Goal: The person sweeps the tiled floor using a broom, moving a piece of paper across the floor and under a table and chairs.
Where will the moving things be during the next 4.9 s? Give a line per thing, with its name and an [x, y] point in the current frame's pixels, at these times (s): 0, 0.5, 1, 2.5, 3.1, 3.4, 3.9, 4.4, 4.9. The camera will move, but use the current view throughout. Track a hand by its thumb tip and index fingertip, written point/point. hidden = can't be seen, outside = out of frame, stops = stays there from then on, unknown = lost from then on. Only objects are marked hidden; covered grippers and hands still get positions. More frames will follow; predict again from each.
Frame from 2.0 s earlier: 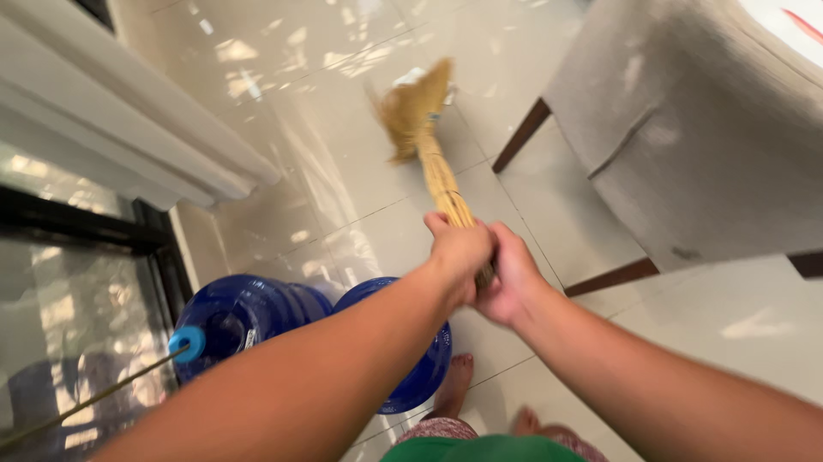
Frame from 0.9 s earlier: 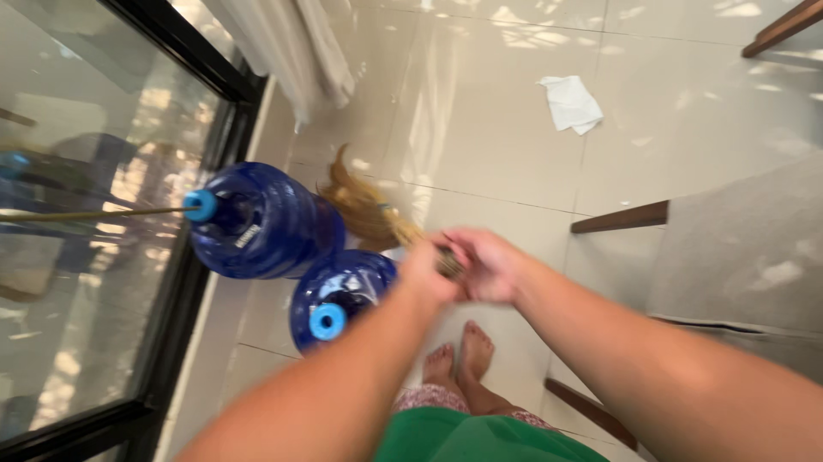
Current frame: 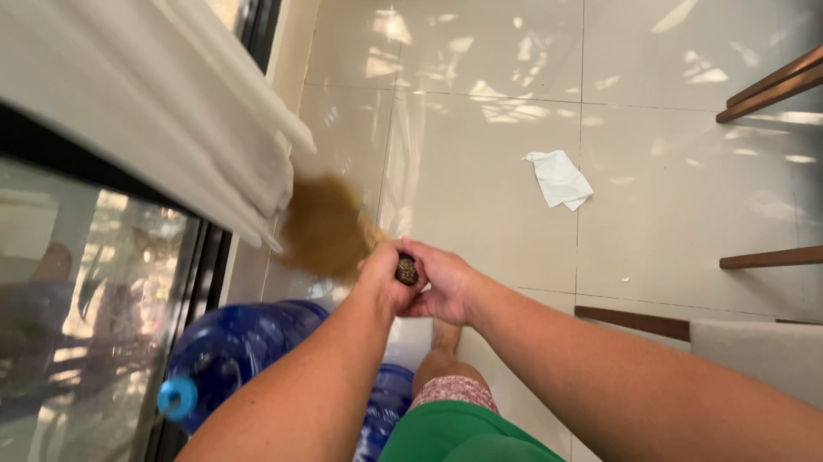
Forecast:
straw broom: [363, 235] [308, 101] [412, 21] outside [774, 28] [801, 197] [682, 75] [720, 92] [541, 52]
white piece of paper: [559, 178] [559, 178] [559, 178] [559, 178] [559, 178] [559, 178] [540, 152] [508, 82] [508, 82]
left hand: [404, 242]/[397, 246] [358, 204]/[331, 197] [412, 94]/[413, 99] [512, 54]/[510, 69] [610, 99]/[596, 115] [685, 198]/[670, 214] [655, 147]/[646, 156] [606, 147]/[603, 162] [522, 110]/[520, 116]
right hand: [402, 240]/[389, 258] [342, 190]/[338, 200] [385, 82]/[404, 87] [511, 25]/[503, 40] [601, 45]/[637, 102] [695, 138]/[692, 175] [670, 121]/[630, 122] [608, 69]/[632, 137] [517, 60]/[485, 65]

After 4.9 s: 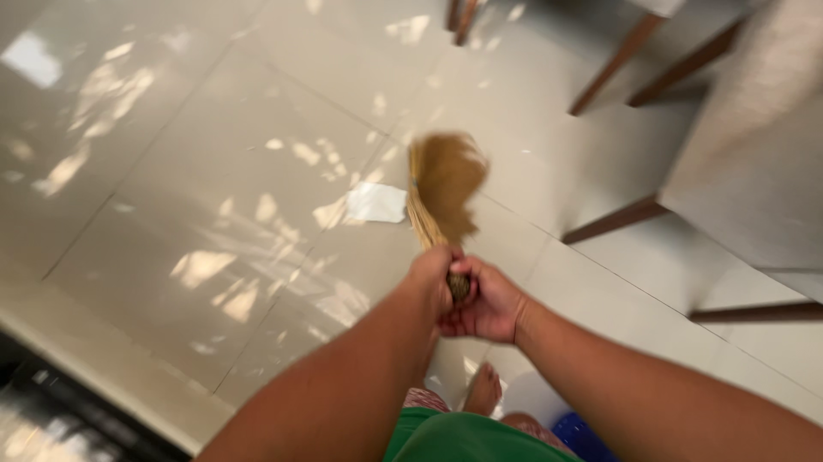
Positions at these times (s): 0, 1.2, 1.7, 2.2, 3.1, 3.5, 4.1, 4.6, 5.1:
straw broom: [428, 218] [502, 157] [462, 143] [549, 171] outside outside outside outside outside
left hand: [459, 254]/[461, 257] [521, 186]/[521, 190] [496, 231]/[507, 233] [559, 204]/[564, 208] outside [633, 29]/[628, 32] [559, 25]/[558, 34] [590, 35]/[585, 40] outside
right hand: [454, 265]/[431, 289] [525, 182]/[508, 190] [485, 215]/[488, 207] [566, 185]/[546, 202] outside/[569, 32] [622, 2]/[602, 21] [488, 44]/[488, 68] [580, 8]/[570, 27] outside

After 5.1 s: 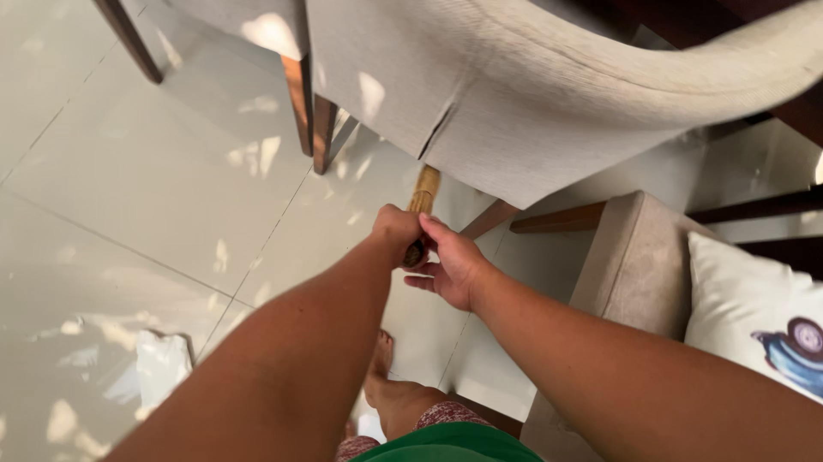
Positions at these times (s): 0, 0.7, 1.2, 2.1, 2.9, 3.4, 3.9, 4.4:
straw broom: [424, 193] [192, 384] outside outside outside outside outside outside
left hand: [429, 218]/[425, 231] [239, 400]/[264, 389] outside outside outside outside outside outside
right hand: [427, 213]/[408, 228] [203, 425]/[215, 458] outside outside outside outside outside outside

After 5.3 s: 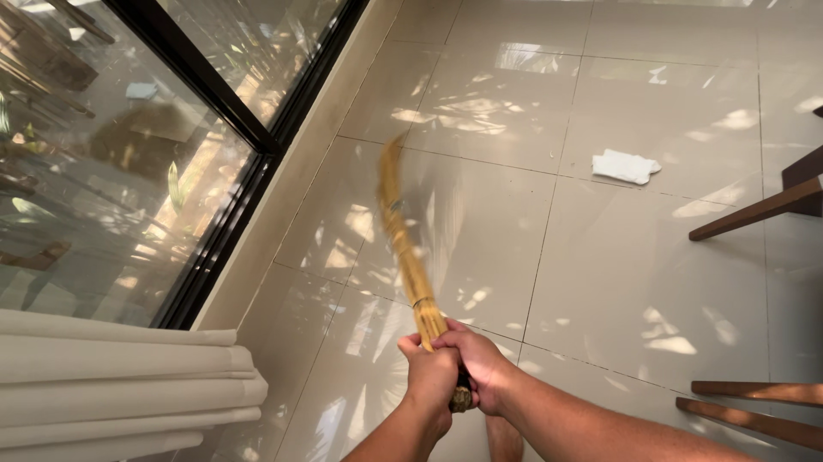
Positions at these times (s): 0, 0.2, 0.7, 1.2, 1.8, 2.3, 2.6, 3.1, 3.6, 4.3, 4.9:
straw broom: [410, 263] [410, 305] [417, 231] [265, 269] [292, 148] [321, 168] [306, 123] [360, 123] [333, 53] [365, 29] [333, 59]
left hand: [457, 351]/[429, 337] [449, 337]/[457, 340] [405, 302]/[403, 294] [314, 271]/[294, 293] [305, 219]/[298, 206] [329, 190]/[326, 198] [304, 176]/[300, 174] [377, 135]/[379, 144] [350, 87]/[334, 83] [334, 65]/[337, 65] [344, 76]/[346, 84]
right hand: [439, 338]/[425, 322] [445, 329]/[423, 349] [389, 296]/[408, 282] [289, 258]/[287, 276] [293, 201]/[311, 188] [303, 178]/[306, 197] [297, 169]/[302, 170] [368, 125]/[356, 143] [339, 77]/[336, 90] [347, 62]/[348, 74] [332, 66]/[325, 76]

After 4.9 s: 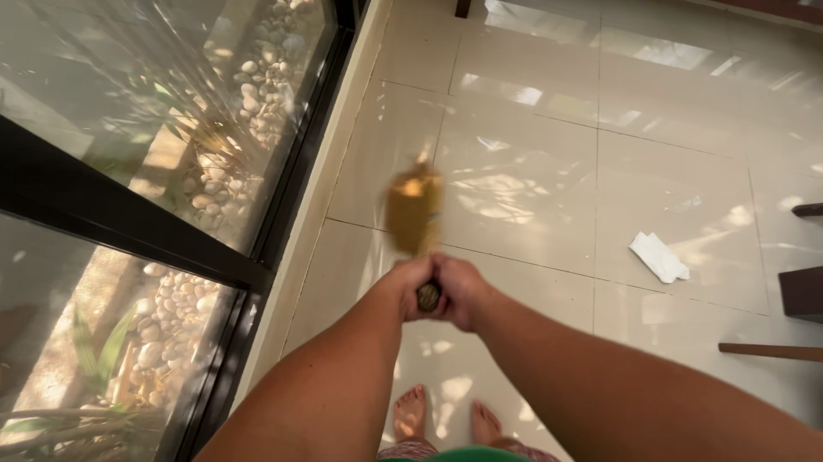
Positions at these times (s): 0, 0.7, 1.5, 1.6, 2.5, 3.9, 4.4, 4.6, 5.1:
straw broom: [423, 237] [398, 205] [416, 132] [420, 135] [401, 82] outside outside outside outside
left hand: [440, 263]/[441, 272] [440, 242]/[440, 249] [438, 178]/[418, 178] [441, 170]/[445, 178] [414, 121]/[390, 126] outside [454, 18]/[455, 25] outside outside/[428, 3]
right hand: [428, 256]/[420, 274] [431, 232]/[413, 247] [450, 158]/[433, 166] [449, 146]/[430, 163] [410, 87]/[397, 107] outside outside/[438, 11] outside outside

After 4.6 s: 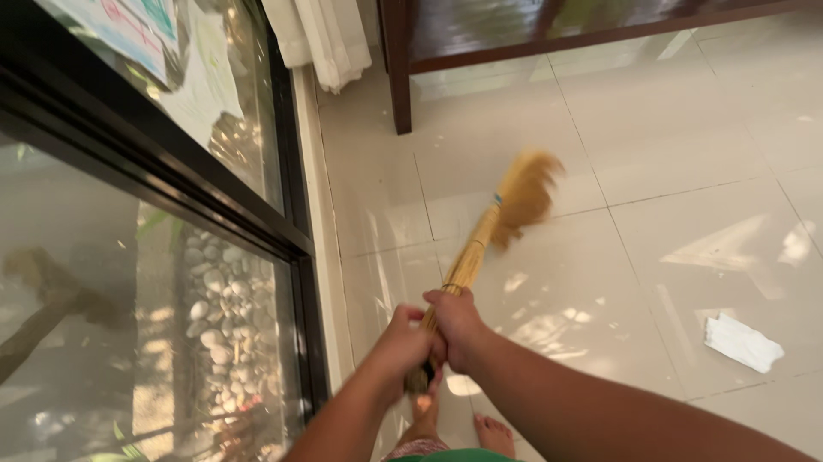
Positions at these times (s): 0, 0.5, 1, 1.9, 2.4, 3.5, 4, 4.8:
straw broom: [476, 249] [384, 237] [414, 184] [490, 111] [555, 133] [328, 7] [438, 105] [547, 110]
left hand: [440, 353]/[425, 320] [410, 280]/[412, 288] [399, 295]/[378, 262] [464, 198]/[443, 174] [508, 157]/[510, 158] [348, 40]/[343, 54] [453, 134]/[451, 140] [546, 147]/[543, 152]
right hand: [430, 294]/[441, 294] [397, 269]/[387, 287] [393, 222]/[407, 219] [460, 157]/[466, 157] [517, 141]/[500, 145] [341, 12]/[329, 29] [444, 101]/[415, 115] [550, 121]/[528, 112]

